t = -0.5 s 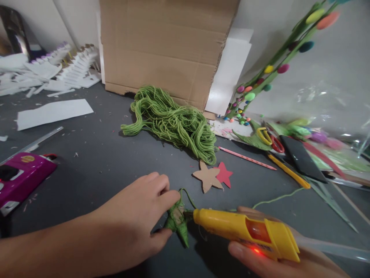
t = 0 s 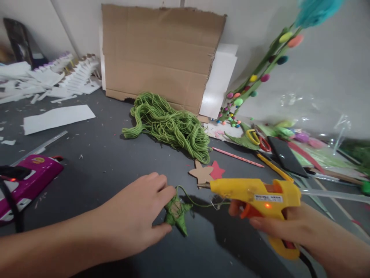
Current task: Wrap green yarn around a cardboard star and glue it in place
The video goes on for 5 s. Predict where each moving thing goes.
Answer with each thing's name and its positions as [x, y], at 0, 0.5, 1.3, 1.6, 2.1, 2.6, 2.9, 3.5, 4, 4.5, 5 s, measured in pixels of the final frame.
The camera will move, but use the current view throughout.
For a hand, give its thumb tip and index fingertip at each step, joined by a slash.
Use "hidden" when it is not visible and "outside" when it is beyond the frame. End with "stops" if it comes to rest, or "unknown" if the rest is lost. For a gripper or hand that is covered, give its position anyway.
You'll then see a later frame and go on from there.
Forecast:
yellow hot glue gun: [260, 198] [254, 184] [222, 165] [213, 167] [211, 167] stops
green yarn-wrapped cardboard star: [176, 210] [180, 227] [181, 226] [181, 223] [183, 225] [184, 227] [183, 223] stops
left hand: [170, 223]/[175, 202] [176, 247]/[176, 218] [177, 242]/[180, 216] [175, 243]/[176, 220] [167, 236]/[174, 217] [173, 244]/[174, 228] [170, 222]/[173, 232] [167, 218]/[178, 234] [170, 216]/[174, 230] [171, 217]/[180, 231] [176, 215]/[180, 231]
right hand: [245, 214]/[238, 211] [247, 198]/[248, 200] [213, 171]/[222, 184] [208, 175]/[228, 193] [210, 187]/[204, 188] [200, 206]/[193, 212] [194, 211]/[192, 220] [193, 212]/[193, 222] [193, 211]/[195, 223] [194, 211]/[194, 223] [194, 212]/[197, 224]

